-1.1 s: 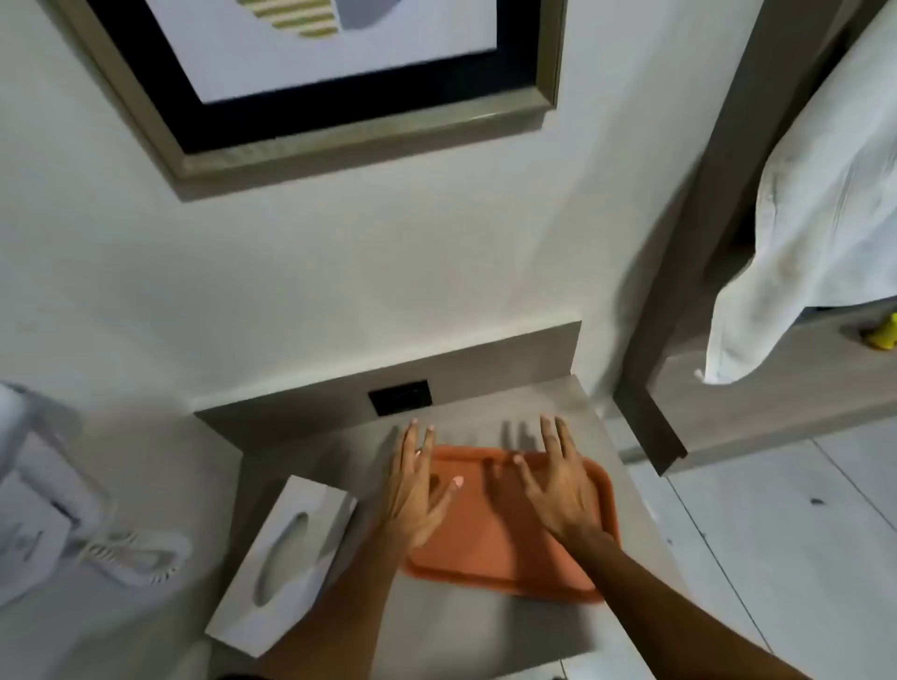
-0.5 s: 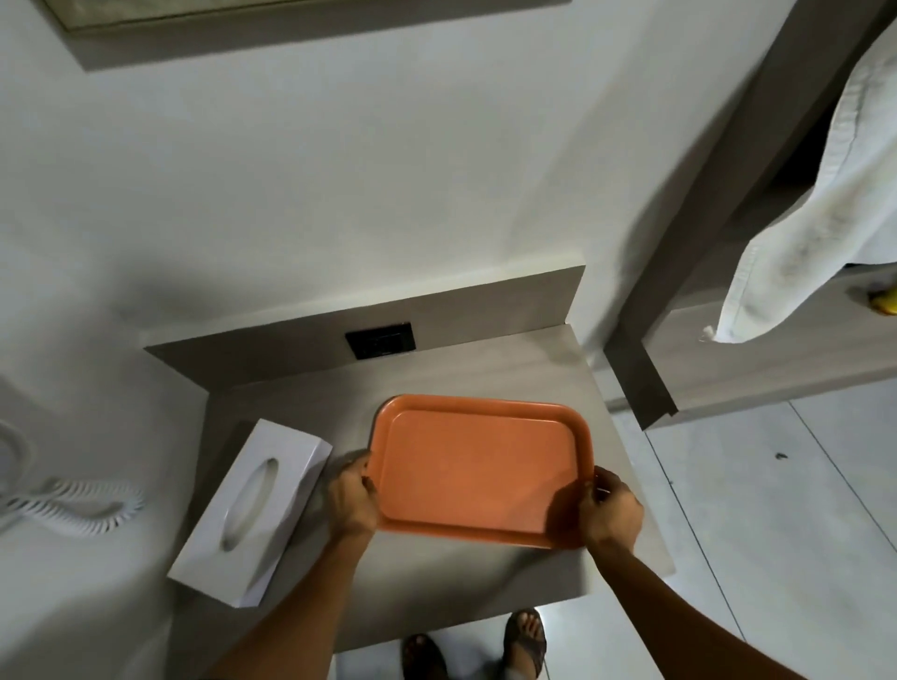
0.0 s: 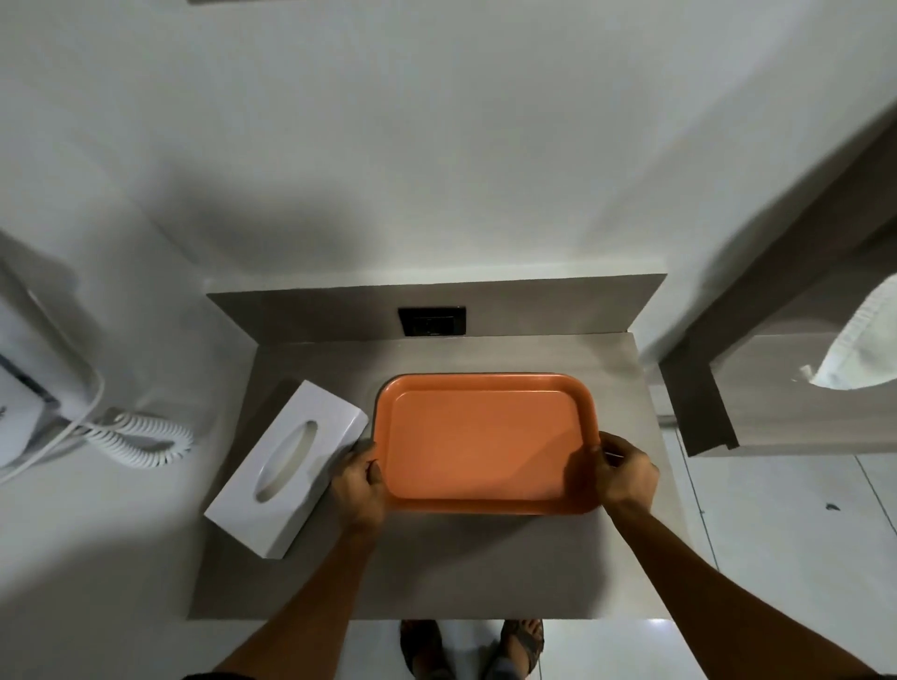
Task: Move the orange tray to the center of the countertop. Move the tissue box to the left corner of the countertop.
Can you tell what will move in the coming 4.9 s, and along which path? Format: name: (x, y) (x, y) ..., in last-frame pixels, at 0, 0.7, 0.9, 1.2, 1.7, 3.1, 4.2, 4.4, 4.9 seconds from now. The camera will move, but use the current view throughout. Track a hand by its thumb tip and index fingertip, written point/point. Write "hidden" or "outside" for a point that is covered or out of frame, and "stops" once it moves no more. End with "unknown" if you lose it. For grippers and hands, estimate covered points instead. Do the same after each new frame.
orange tray: (485, 443) (486, 440) (486, 441) (482, 422) (477, 391) (485, 391) stops
white tissue box: (286, 465) (286, 465) (286, 465) (286, 465) (286, 465) (272, 429) (267, 402) (267, 402) (262, 390)
left hand: (373, 459)/(381, 456) (454, 542)/(429, 489) (452, 553)/(429, 495) (452, 531)/(428, 480) (449, 495)/(427, 445) (309, 461)/(239, 422) (301, 445)/(252, 419) (297, 457)/(256, 437) (289, 447)/(250, 420)
right hand: (599, 452)/(599, 443) (517, 557)/(512, 505) (517, 563)/(517, 509) (508, 542)/(513, 490) (505, 500)/(510, 451) (354, 544)/(353, 486) (315, 438)/(316, 398) (303, 421)/(295, 380) (291, 415)/(287, 365)

